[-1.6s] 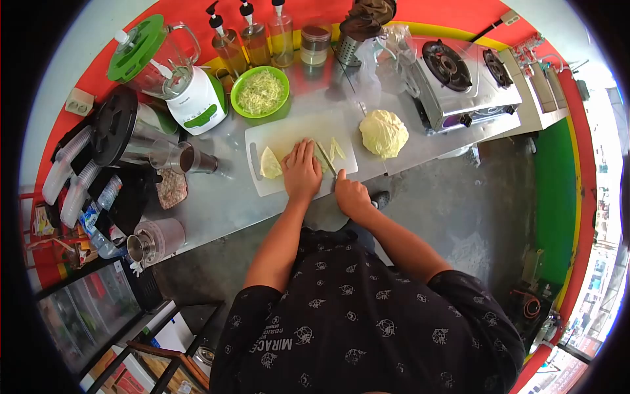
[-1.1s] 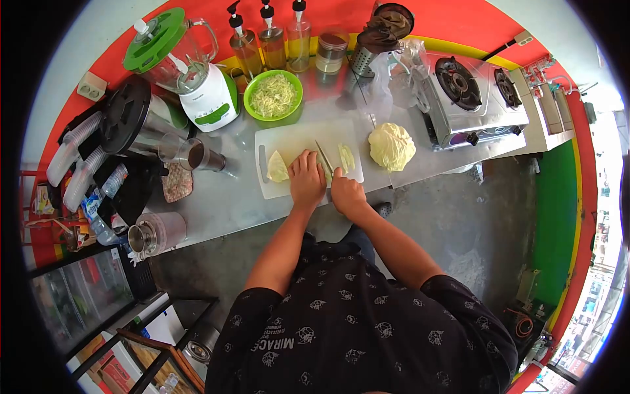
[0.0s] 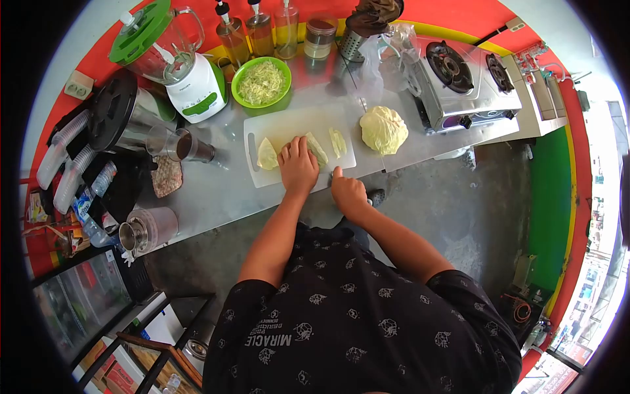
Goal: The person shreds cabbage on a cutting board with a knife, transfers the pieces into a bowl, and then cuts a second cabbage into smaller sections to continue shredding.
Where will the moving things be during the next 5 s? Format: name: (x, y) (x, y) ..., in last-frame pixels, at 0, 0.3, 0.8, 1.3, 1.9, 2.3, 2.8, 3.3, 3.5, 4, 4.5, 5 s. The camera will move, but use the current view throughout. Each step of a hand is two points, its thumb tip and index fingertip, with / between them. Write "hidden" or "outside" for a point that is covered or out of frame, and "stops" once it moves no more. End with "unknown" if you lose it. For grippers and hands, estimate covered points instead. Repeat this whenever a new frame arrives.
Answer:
kitchen knife: (330, 165) (327, 156) (324, 151) (322, 148) (324, 145) (328, 143) (325, 139) (312, 148) (316, 154) (317, 161) (314, 154) (324, 147)
left hand: (310, 150)/(305, 135) (310, 149)/(303, 134) (310, 163)/(304, 143) stops
right hand: (340, 184)/(342, 172) (334, 173)/(336, 162) (337, 171)/(340, 163) (335, 169)/(338, 161) (337, 167)/(340, 158) (338, 161)/(341, 157) (337, 161)/(341, 154) (322, 171)/(327, 164) (319, 171)/(325, 168) (324, 181)/(327, 177) (318, 170)/(322, 166) (332, 167)/(335, 162)

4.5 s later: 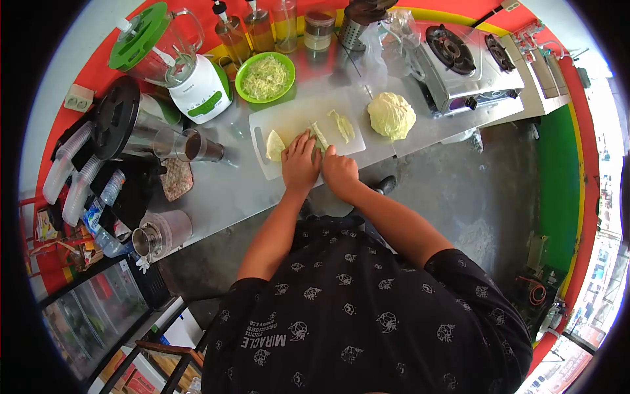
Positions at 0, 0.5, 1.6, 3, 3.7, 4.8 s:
kitchen knife: (324, 144) (333, 136) (304, 144) (300, 143) (316, 142) (300, 147)
flat cabbage section: (314, 140) (314, 141) (293, 142) (294, 142) hidden hidden
small triangular cabbage wedge: (275, 146) (275, 146) hidden hidden (293, 147) (292, 146)
left hand: (318, 148)/(314, 135) (317, 151)/(312, 133) (296, 148)/(287, 138) (292, 150)/(285, 138) (291, 150)/(286, 144) (287, 148)/(286, 144)
right hand: (330, 159)/(333, 155) (343, 155)/(346, 150) (323, 161)/(323, 156) (308, 160)/(309, 151) (330, 162)/(333, 155) (309, 162)/(311, 153)

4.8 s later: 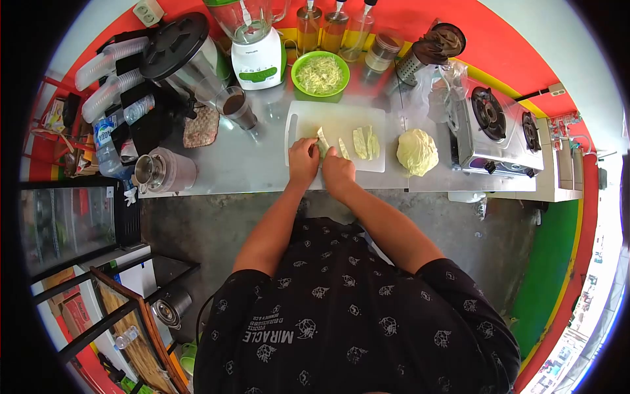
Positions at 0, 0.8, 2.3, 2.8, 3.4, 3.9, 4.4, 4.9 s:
kitchen knife: (327, 148) (329, 150) (332, 151) (369, 148) (343, 147) (319, 138) (374, 152) (361, 153)
small triangular cabbage wedge: (321, 144) (321, 145) (327, 149) (316, 149) (290, 156) (287, 155) (316, 147) (350, 149)
bunch of cut cabbage strips: (366, 143) (366, 143) (366, 143) (364, 140) (334, 138) (310, 131) (315, 126) (315, 126)
left hand: (316, 144)/(317, 140) (315, 146)/(314, 143) (324, 161)/(321, 159) (316, 151)/(313, 144) (287, 157)/(285, 152) (285, 157)/(283, 147) (311, 147)/(312, 138) (345, 148)/(351, 142)
right hand: (330, 164)/(335, 157) (342, 173)/(345, 165) (331, 171)/(336, 163) (362, 168)/(367, 160) (339, 169)/(347, 162) (312, 161)/(323, 155) (364, 169)/(372, 170) (360, 170)/(366, 168)

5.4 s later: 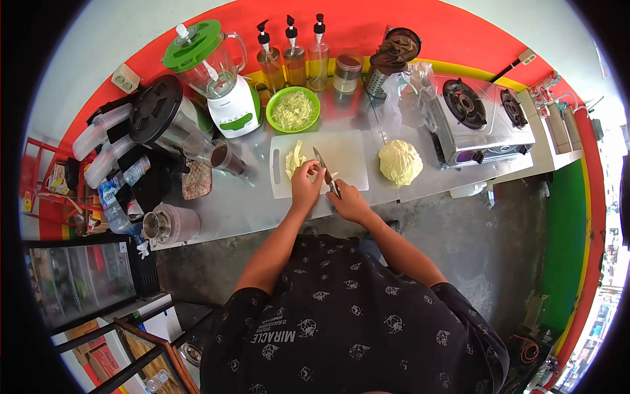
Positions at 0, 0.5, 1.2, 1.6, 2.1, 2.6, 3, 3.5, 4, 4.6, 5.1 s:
kitchen knife: (326, 171) (345, 178) (342, 175) (340, 172) (339, 172) (336, 171) (335, 172) stops
left hand: (322, 167)/(317, 160) (304, 170)/(301, 156) (327, 178)/(335, 171) (328, 179)/(335, 172) (328, 177)/(334, 173) (327, 177)/(332, 175) stops
right hand: (329, 191)/(335, 186) (345, 194)/(353, 193) (343, 192)/(347, 192) (342, 191)/(347, 189) (339, 193)/(344, 189) stops

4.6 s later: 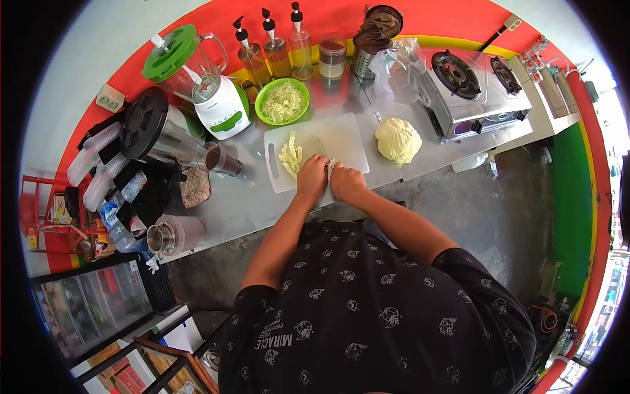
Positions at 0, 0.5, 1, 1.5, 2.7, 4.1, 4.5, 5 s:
kitchen knife: (329, 158) (329, 157) (327, 157) (329, 162) (341, 158) stops
left hand: (327, 163)/(327, 162) (325, 163)/(326, 161) (326, 161)/(326, 160) (324, 162)/(324, 159) (321, 159)/(319, 158) (331, 161)/(324, 173) (330, 160)/(321, 170) (328, 161)/(325, 175)
right hand: (338, 177)/(342, 171) (338, 180)/(341, 171) (336, 174)/(340, 169) (337, 182)/(341, 176) (350, 174)/(353, 169) (351, 179)/(353, 171) (347, 177)/(349, 168) (350, 185)/(351, 171)

